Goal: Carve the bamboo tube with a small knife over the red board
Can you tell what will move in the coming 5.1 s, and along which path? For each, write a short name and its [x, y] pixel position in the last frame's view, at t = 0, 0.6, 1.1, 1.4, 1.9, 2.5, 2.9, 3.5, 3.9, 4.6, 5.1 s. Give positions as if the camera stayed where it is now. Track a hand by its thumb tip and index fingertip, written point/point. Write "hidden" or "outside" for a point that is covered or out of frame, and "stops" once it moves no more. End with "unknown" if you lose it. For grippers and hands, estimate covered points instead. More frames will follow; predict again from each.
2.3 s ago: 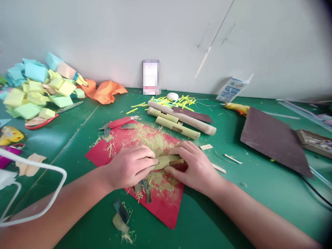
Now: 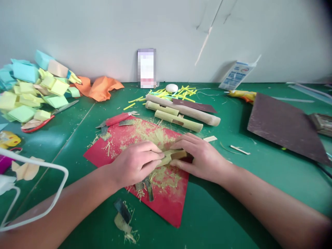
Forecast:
small dark knife blade: [152, 161] [149, 162] hidden hidden hidden hidden hidden hidden hidden hidden [163, 163]
left hand: [158, 162]/[165, 160] [150, 161]/[158, 161] [159, 164]/[166, 163] [157, 167]/[163, 166] [154, 169]/[162, 168] [156, 172]/[162, 169] [156, 171]/[162, 169] [159, 168]/[167, 166] stops
right hand: [173, 162]/[171, 151] [173, 163]/[171, 152] [174, 164]/[174, 153] [175, 164]/[175, 153] stops

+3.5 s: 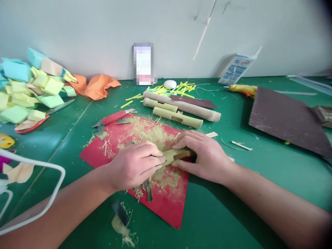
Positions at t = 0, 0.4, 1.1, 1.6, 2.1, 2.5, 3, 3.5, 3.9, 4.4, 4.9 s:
small dark knife blade: hidden hidden hidden [161, 160] hidden hidden hidden hidden [152, 167] [153, 164] [151, 163]

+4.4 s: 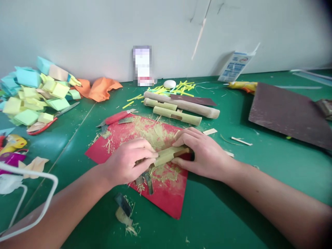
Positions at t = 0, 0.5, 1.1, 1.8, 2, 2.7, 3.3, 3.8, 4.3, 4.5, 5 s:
short notched bamboo tube: [172, 153] [171, 153] [172, 153] [171, 154] [170, 156] [168, 162] [168, 164] stops
small dark knife blade: [154, 159] [151, 158] [161, 155] [156, 149] [156, 145] [164, 150] [164, 151] [163, 153] [162, 156] [160, 158] [150, 166]
left hand: [157, 157]/[163, 157] [157, 156]/[164, 156] [161, 157]/[167, 156] [159, 149]/[166, 147] [156, 143]/[161, 139] [164, 148]/[171, 145] [166, 154]/[170, 141] [165, 156]/[170, 138] [163, 160]/[171, 137] [161, 161]/[169, 135] [150, 171]/[166, 149]
right hand: [176, 158]/[176, 148] [176, 157]/[176, 148] [177, 158]/[177, 149] [176, 159]/[175, 149] [174, 161]/[173, 150] [174, 164]/[165, 134] [174, 165]/[163, 140] [175, 167]/[163, 142] [175, 167]/[162, 137] [173, 167]/[163, 136] [174, 168]/[165, 137]

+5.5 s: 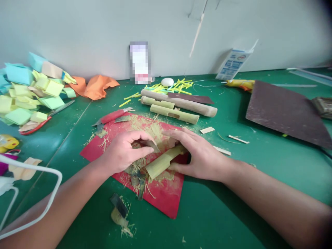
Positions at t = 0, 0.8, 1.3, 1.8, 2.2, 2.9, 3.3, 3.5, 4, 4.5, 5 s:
short notched bamboo tube: [165, 160] [168, 151] stops
small dark knife blade: [151, 145] [141, 157] [145, 160] [140, 142] [141, 139] [140, 139] [142, 147] [148, 159] [154, 157] [153, 154] [153, 157]
left hand: [153, 149]/[156, 145] [146, 157]/[153, 158] [142, 156]/[155, 158] [145, 143]/[148, 140] [147, 142]/[147, 140] [147, 143]/[146, 136] [145, 147]/[151, 145] [146, 153]/[156, 150] [148, 156]/[158, 155] [148, 153]/[158, 152] [150, 158]/[159, 157]
right hand: [171, 162]/[164, 138] [173, 157]/[172, 144] [171, 159]/[164, 146] [168, 159]/[163, 147] [169, 158]/[163, 146] [169, 158]/[163, 146] [170, 158]/[164, 146] stops

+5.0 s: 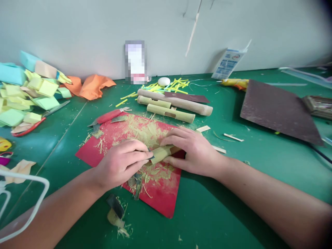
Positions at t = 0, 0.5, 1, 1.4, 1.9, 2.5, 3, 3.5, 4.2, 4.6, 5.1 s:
small dark knife blade: [149, 156] [154, 153] [153, 152] [143, 142] [147, 143] [155, 149] [153, 149] [156, 151] [149, 143] [148, 151] [149, 156]
left hand: [146, 158]/[155, 156] [151, 154]/[159, 153] [150, 154]/[158, 151] [146, 142]/[148, 130] [142, 144]/[142, 148] [150, 149]/[152, 141] [152, 145]/[151, 145] [156, 153]/[154, 156] [148, 143]/[149, 137] [146, 149]/[147, 148] [149, 152]/[152, 150]
right hand: [165, 158]/[162, 146] [166, 156]/[164, 146] [166, 157]/[163, 146] [167, 156]/[161, 146] [166, 159]/[161, 146] [164, 151]/[162, 150] [162, 152]/[155, 139] [163, 154]/[162, 152] [162, 154]/[160, 139] [164, 159]/[160, 148] [164, 161]/[161, 148]

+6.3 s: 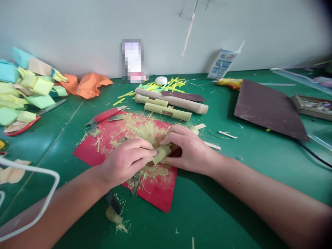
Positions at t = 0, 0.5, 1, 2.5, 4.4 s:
left hand: [149, 158]/[159, 158] [150, 157]/[157, 157] [152, 157]/[159, 158] [152, 158]/[158, 160] [151, 168]/[158, 165]

